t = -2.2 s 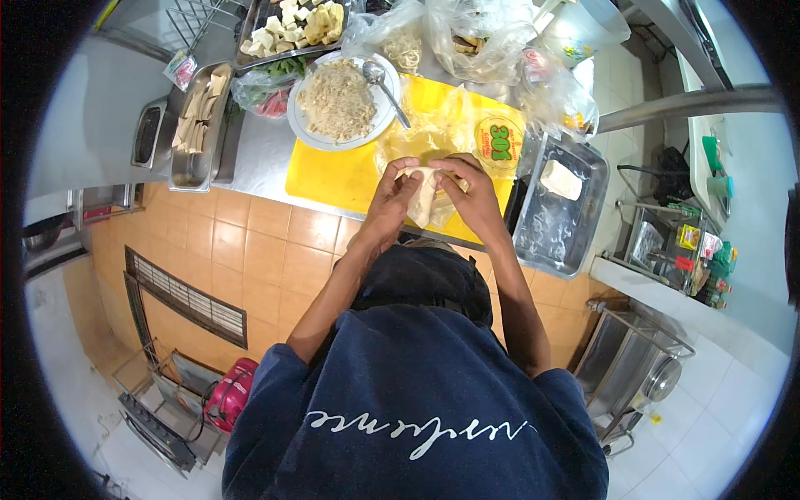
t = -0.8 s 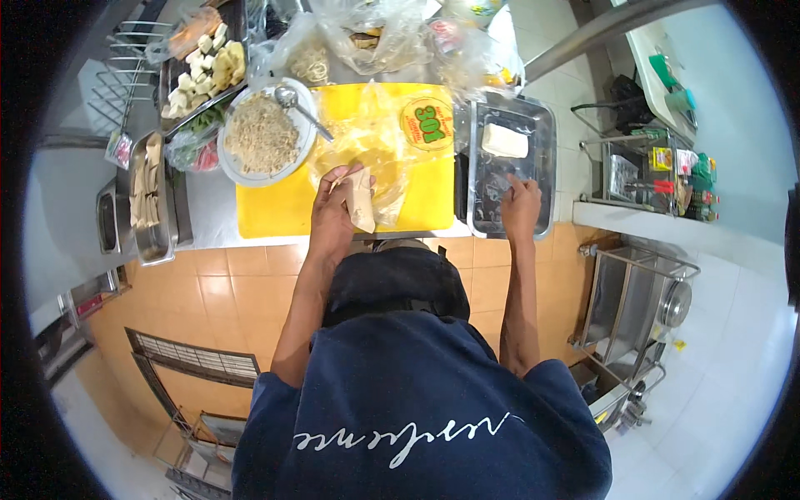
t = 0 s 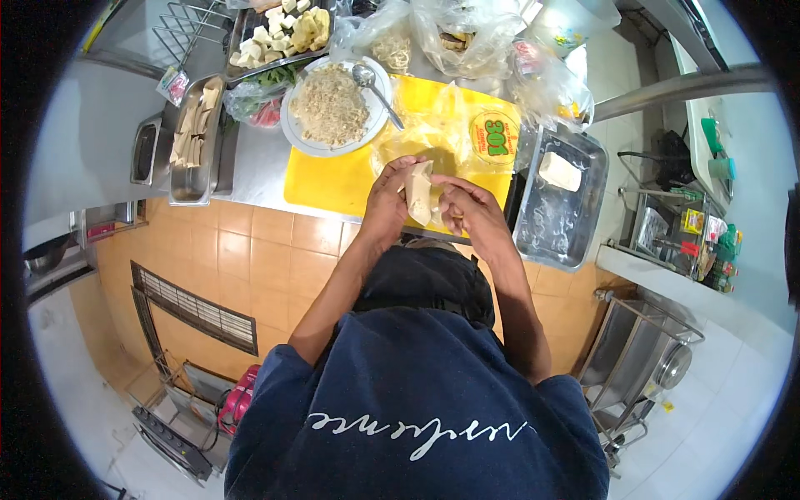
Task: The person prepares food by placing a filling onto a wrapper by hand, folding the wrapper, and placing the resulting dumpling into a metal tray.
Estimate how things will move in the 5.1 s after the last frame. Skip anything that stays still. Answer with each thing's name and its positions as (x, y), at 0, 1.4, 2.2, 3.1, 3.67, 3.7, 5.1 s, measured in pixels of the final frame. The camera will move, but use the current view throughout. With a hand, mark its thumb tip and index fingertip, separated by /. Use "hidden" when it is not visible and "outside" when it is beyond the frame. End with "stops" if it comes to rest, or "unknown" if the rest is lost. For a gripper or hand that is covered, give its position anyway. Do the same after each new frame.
left hand: (406, 167)/(410, 160) (406, 169)/(412, 162) (412, 173)/(418, 163) (410, 170)/(413, 157) (406, 167)/(410, 154) (407, 168)/(411, 154) (412, 190)/(415, 172)
right hand: (450, 191)/(434, 184) (444, 191)/(433, 178) (443, 185)/(431, 165) (451, 191)/(432, 165) (434, 178)/(434, 173) (430, 176)/(431, 175) (438, 168)/(435, 161)

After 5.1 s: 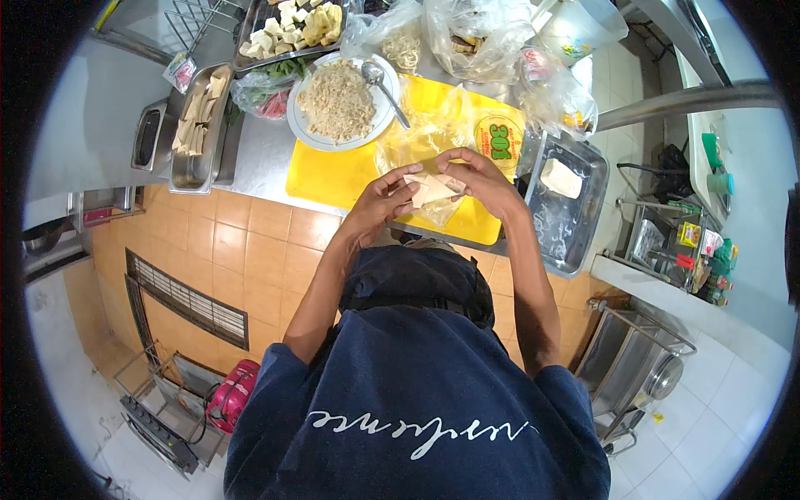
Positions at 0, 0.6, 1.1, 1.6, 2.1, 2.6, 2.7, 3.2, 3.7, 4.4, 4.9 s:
right hand: (442, 168)/(440, 162) (448, 156)/(441, 155) (443, 173)/(438, 159) (436, 178)/(436, 156) (448, 180)/(439, 165) (447, 171)/(445, 156) (447, 168)/(448, 155) (441, 172)/(440, 168) (439, 174)/(439, 170) (550, 231)/(553, 214) (487, 196)/(476, 167)

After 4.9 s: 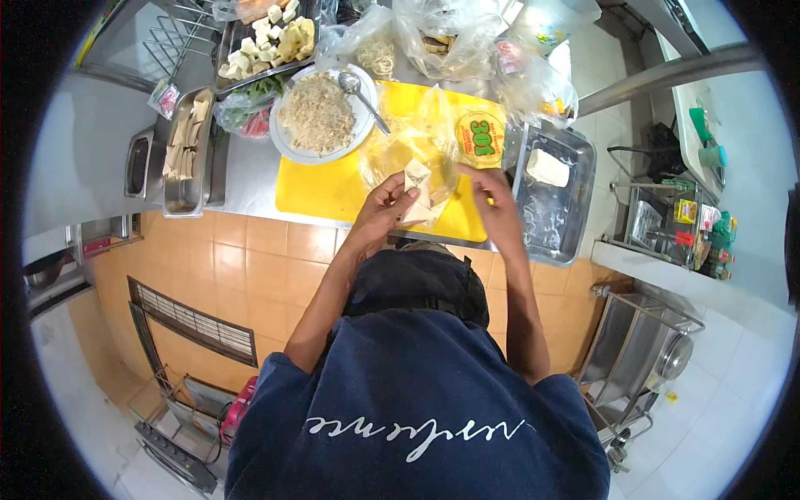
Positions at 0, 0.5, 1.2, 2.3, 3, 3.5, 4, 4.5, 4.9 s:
right hand: (474, 194)/(460, 166) (448, 197)/(425, 172) (455, 196)/(435, 175) (433, 182)/(429, 175) (432, 182)/(426, 174) (434, 190)/(423, 184) (435, 199)/(421, 188) (422, 188)/(424, 179) (420, 186)/(421, 182)

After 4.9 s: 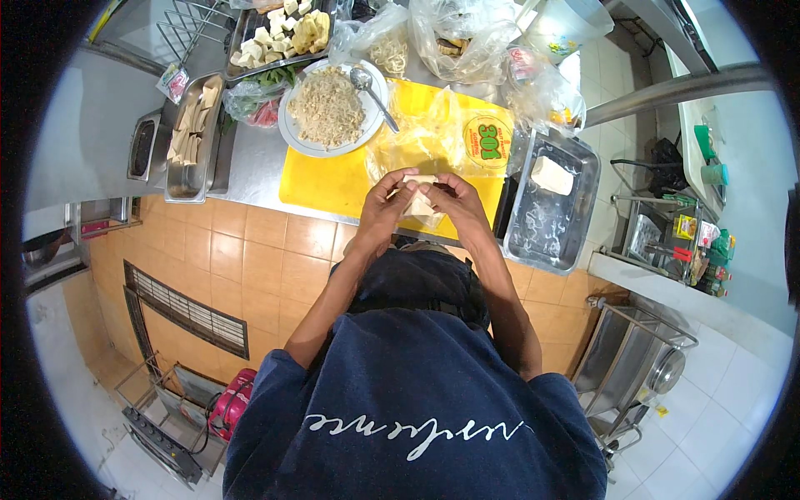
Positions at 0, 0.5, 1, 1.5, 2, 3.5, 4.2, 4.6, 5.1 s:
folded dumpling wrapper: (420, 197) (420, 193) (421, 187) (418, 188) (417, 189) (400, 176) (284, 150) (218, 146) (192, 136)
left hand: (413, 187)/(417, 173) (410, 184)/(415, 171) (420, 193)/(417, 168) (420, 198)/(410, 163) (416, 196)/(406, 165) (393, 184)/(386, 160) (278, 158)/(278, 135) (214, 159)/(213, 136) (181, 149)/(185, 138)
right hand: (424, 185)/(425, 182) (426, 188)/(426, 177) (432, 182)/(431, 174) (431, 182)/(431, 178) (431, 180)/(429, 181) (419, 169)/(414, 179) (293, 142)/(300, 144) (225, 137)/(234, 139) (200, 120)/(205, 120)

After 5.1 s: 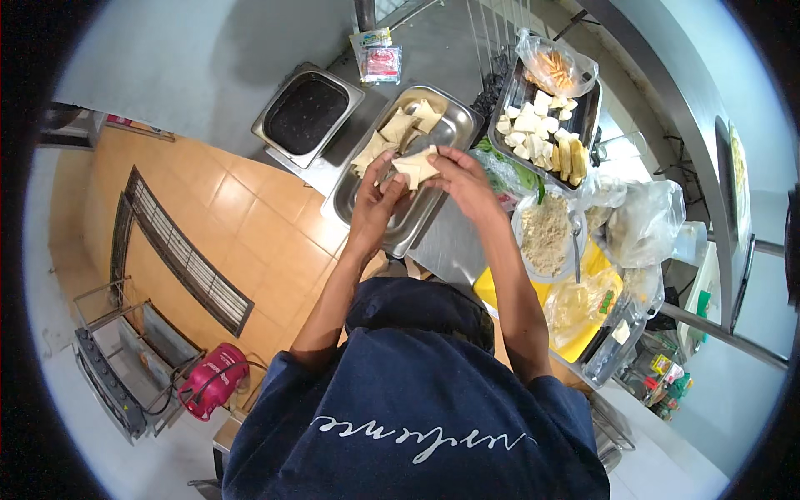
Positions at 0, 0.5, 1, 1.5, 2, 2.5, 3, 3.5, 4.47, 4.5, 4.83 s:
folded dumpling wrapper: (415, 167) (407, 125) stops
left hand: (402, 178)/(392, 155) (363, 162)/(358, 144) (351, 159)/(348, 144) (352, 159)/(351, 144) (364, 147)/(366, 133) (384, 145)/(390, 128) stops
right hand: (434, 157)/(428, 153) (418, 109)/(415, 107) (404, 113)/(406, 109) (405, 116)/(407, 105) (436, 130)/(429, 113) (420, 137)/(404, 116) (422, 139)/(408, 120) (414, 129)/(399, 114) (415, 116)/(412, 110) (416, 116)/(413, 110) (408, 115)/(409, 112)

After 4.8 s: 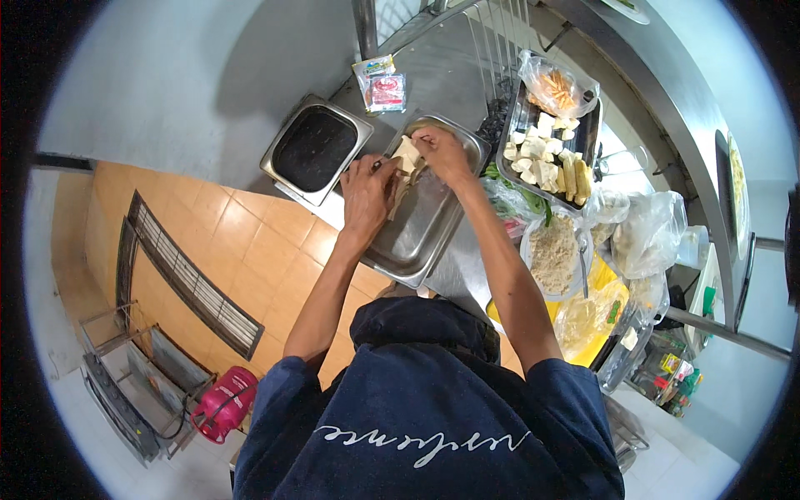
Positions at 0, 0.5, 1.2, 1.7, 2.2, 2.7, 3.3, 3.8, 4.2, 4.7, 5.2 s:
white plate of filling: (556, 255) (556, 255) (556, 255) (556, 255) (556, 255) (557, 253) (551, 263) (550, 268) stops
metal spoon: (584, 262) (584, 262) (584, 262) (576, 254) (592, 267) (581, 281) (588, 266) (592, 260) (587, 255) (585, 268) (561, 316)
left hand: (393, 180)/(397, 160) (404, 181)/(406, 168) (495, 256)/(494, 244) (499, 265)/(492, 247) (503, 254)/(494, 234) (509, 254)/(507, 238) (505, 272)/(499, 254) (501, 273)/(496, 253) (501, 265)/(498, 244) (498, 262)/(497, 243) (499, 263)/(499, 250)
right hand: (413, 143)/(414, 140) (454, 171)/(454, 164) (574, 299)/(574, 293) (568, 273)/(576, 268) (586, 287)/(589, 281) (580, 301)/(581, 292) (582, 292)/(585, 276) (593, 287)/(595, 269) (589, 278)/(590, 263) (590, 294)/(588, 277) (577, 331)/(573, 320)

